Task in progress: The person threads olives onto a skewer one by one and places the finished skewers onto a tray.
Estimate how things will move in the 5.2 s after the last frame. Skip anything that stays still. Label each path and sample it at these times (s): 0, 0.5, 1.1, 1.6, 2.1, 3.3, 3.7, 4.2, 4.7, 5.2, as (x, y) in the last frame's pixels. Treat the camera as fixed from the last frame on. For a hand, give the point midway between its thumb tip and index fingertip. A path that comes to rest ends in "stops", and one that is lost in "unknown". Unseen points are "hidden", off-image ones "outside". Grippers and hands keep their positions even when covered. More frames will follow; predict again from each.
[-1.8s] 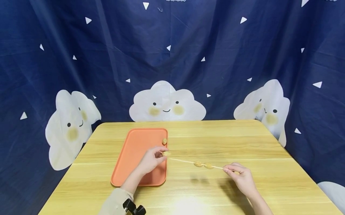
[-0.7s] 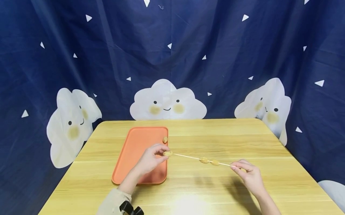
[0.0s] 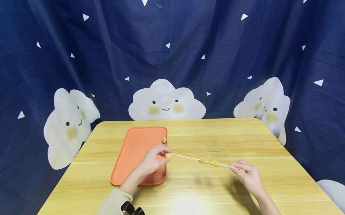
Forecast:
wooden skewer with olives: (208, 162) (207, 163) (207, 163) (205, 163) (204, 162) (200, 162) (197, 162) (195, 162) (194, 161) (191, 161)
right hand: (230, 169) (229, 169) (229, 169) (226, 169) (225, 168) (220, 168) (218, 167) (215, 167) (214, 166) (211, 167)

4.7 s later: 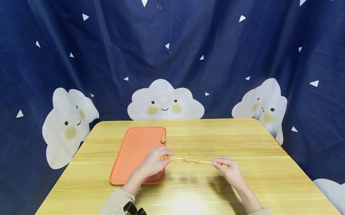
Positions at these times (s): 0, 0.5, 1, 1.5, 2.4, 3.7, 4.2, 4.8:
wooden skewer with olives: (192, 161) (190, 161) (189, 160) (189, 161) (198, 162) (201, 158) stops
yellow-green olive: (170, 158) (170, 159) (171, 159) (172, 159) (183, 160) (186, 156) stops
left hand: (171, 159) (172, 159) (173, 159) (174, 160) (160, 151) (159, 138) (163, 140) (167, 144)
right hand: (212, 165) (209, 166) (208, 166) (208, 166) (218, 167) (222, 163) stops

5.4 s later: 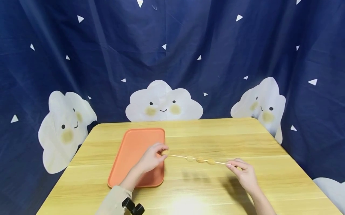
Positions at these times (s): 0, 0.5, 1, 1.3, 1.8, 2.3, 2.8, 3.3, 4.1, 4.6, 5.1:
wooden skewer with olives: (205, 161) (205, 160) (203, 160) (202, 163) (203, 164) (202, 163) (202, 163) (201, 162) (197, 162) stops
yellow-green olive: (190, 158) (189, 157) (187, 158) (186, 160) (187, 162) (187, 161) (187, 161) (186, 161) (182, 161) stops
right hand: (226, 166) (226, 165) (224, 165) (223, 168) (222, 169) (220, 168) (220, 168) (219, 167) (216, 166) stops

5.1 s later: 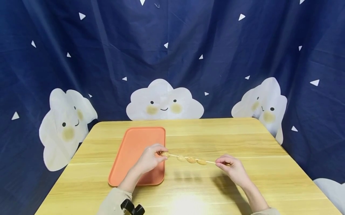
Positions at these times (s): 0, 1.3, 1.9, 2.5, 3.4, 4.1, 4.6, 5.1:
wooden skewer with olives: (196, 160) (195, 161) (193, 162) (192, 161) (191, 163) (189, 165) (182, 168) (167, 163)
yellow-green olive: (181, 158) (180, 159) (178, 159) (177, 159) (177, 160) (174, 160) (169, 161) (155, 155)
yellow-green olive: (165, 154) (166, 156) (167, 157) (168, 157) (167, 157) (164, 156) (160, 154) (147, 149)
left hand: (167, 155) (168, 157) (169, 157) (169, 158) (169, 158) (167, 157) (162, 155) (146, 147)
right hand: (215, 165) (214, 166) (212, 166) (211, 166) (210, 168) (207, 172) (200, 180) (184, 179)

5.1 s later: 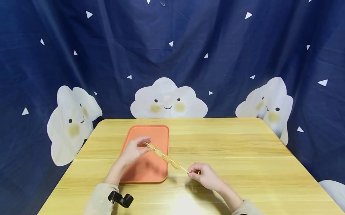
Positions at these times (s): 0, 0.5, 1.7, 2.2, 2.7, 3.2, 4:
wooden skewer with olives: (170, 161) (162, 154) (153, 151) (151, 151) (148, 151) stops
yellow-green olive: (158, 153) (153, 143) (152, 139) (150, 140) stops
yellow-green olive: (151, 147) (148, 137) (152, 134) (151, 135) stops
left hand: (150, 144) (122, 149) (117, 170) stops
right hand: (187, 177) (173, 170) (151, 161) (147, 166) (144, 165) (142, 166) (146, 163)

